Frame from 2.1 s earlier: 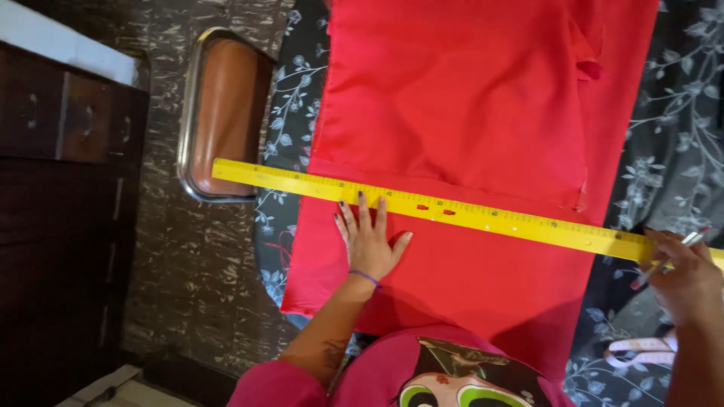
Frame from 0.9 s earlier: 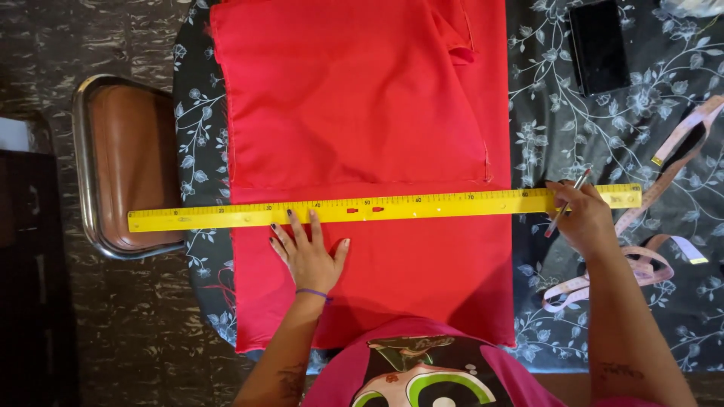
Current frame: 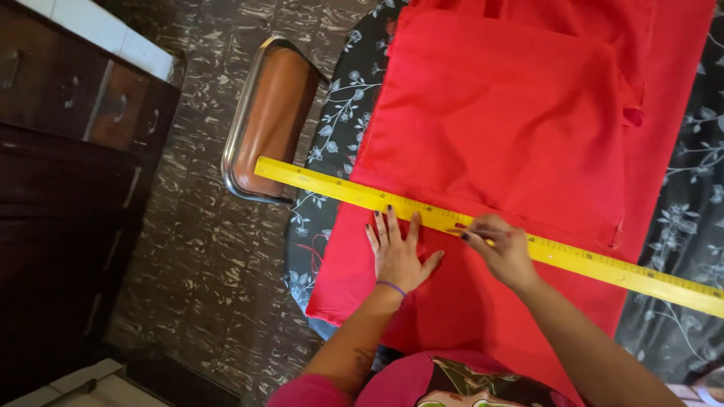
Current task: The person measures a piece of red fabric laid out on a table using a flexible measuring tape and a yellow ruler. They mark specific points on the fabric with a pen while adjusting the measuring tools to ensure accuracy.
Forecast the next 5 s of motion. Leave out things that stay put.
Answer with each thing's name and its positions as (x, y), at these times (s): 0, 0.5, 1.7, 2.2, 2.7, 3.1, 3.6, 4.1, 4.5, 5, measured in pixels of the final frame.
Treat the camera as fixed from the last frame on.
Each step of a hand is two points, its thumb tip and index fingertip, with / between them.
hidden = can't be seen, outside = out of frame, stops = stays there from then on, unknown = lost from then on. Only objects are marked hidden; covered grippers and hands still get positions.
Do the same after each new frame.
long yellow ruler: (475, 231) (494, 235) (505, 239) (501, 235) (500, 235) (497, 234) (495, 234) (497, 235) (502, 236) (497, 242)
red and silver pen: (473, 233) (380, 193) (448, 209) (510, 225) (583, 244) (646, 260) (686, 272) outside (659, 275) (648, 287)
right hand: (465, 238)/(466, 231) (377, 198)/(368, 186) (438, 209)/(429, 198) (499, 228)/(492, 218) (579, 243)/(569, 233) (647, 261)/(632, 249) (703, 270)/(685, 262) outside/(720, 293) (646, 295)/(651, 266) (639, 304)/(646, 278)

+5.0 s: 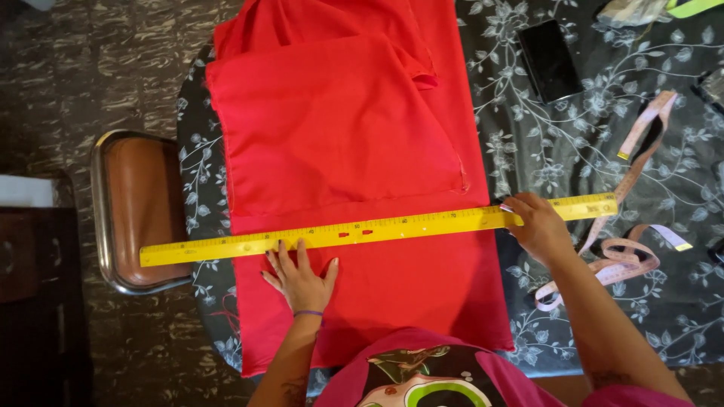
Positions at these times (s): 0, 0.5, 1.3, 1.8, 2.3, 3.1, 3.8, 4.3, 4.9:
long yellow ruler: (379, 230) (383, 232) (383, 224) (393, 225) (396, 227) (392, 218) (399, 223) (400, 217) (400, 217)
red and silver pen: (510, 210) (514, 209) (499, 213) (514, 277) (519, 328) (502, 206) (520, 317) (521, 331) (520, 331)
red fabric: (360, 187) (360, 187) (353, 180) (367, 182) (371, 179) (366, 175) (374, 178) (379, 175) (381, 173)
left hand: (335, 260)/(301, 241) (334, 260)/(304, 245) (473, 287)/(492, 224) (474, 290)/(500, 223) (478, 291)/(502, 225) (471, 287)/(491, 216) (481, 295)/(503, 224) (495, 357)/(524, 319) (493, 255)/(506, 215)
right hand: (511, 227)/(505, 204) (514, 222)/(510, 199) (493, 219)/(505, 231) (500, 292)/(515, 294) (506, 341)/(519, 344) (492, 212)/(498, 215) (509, 323)/(513, 325) (509, 341)/(516, 349) (510, 343)/(518, 349)

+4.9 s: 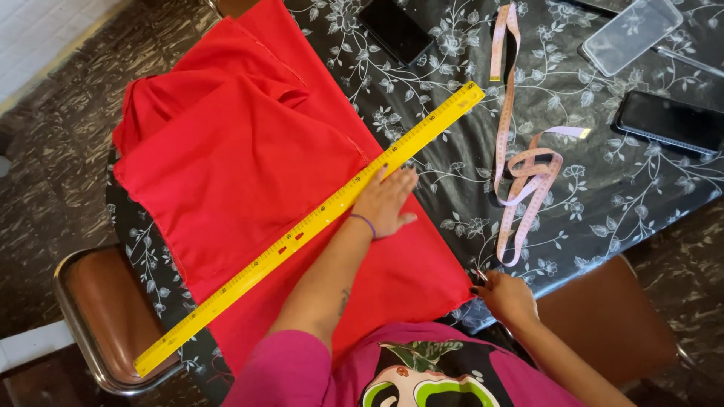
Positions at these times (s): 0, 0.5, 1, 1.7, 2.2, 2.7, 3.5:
red and silver pen: (481, 276) (480, 277) (481, 277) (482, 276) (482, 277) (483, 277) (497, 292)
red fabric: (288, 192) (291, 196) (289, 193) (291, 195) (288, 194) (289, 196) (293, 213)
left hand: (419, 219)/(417, 178) (459, 324)/(474, 289) (419, 253)/(430, 219) (458, 320)/(471, 284) (422, 255)/(434, 224) (405, 202)/(401, 168) (229, 292)/(218, 269)
right hand: (475, 290)/(486, 294) (474, 290)/(484, 294) (476, 290)/(483, 294) (476, 289)/(483, 294) (477, 289)/(491, 299) (477, 289)/(488, 300) (489, 298)/(504, 307)

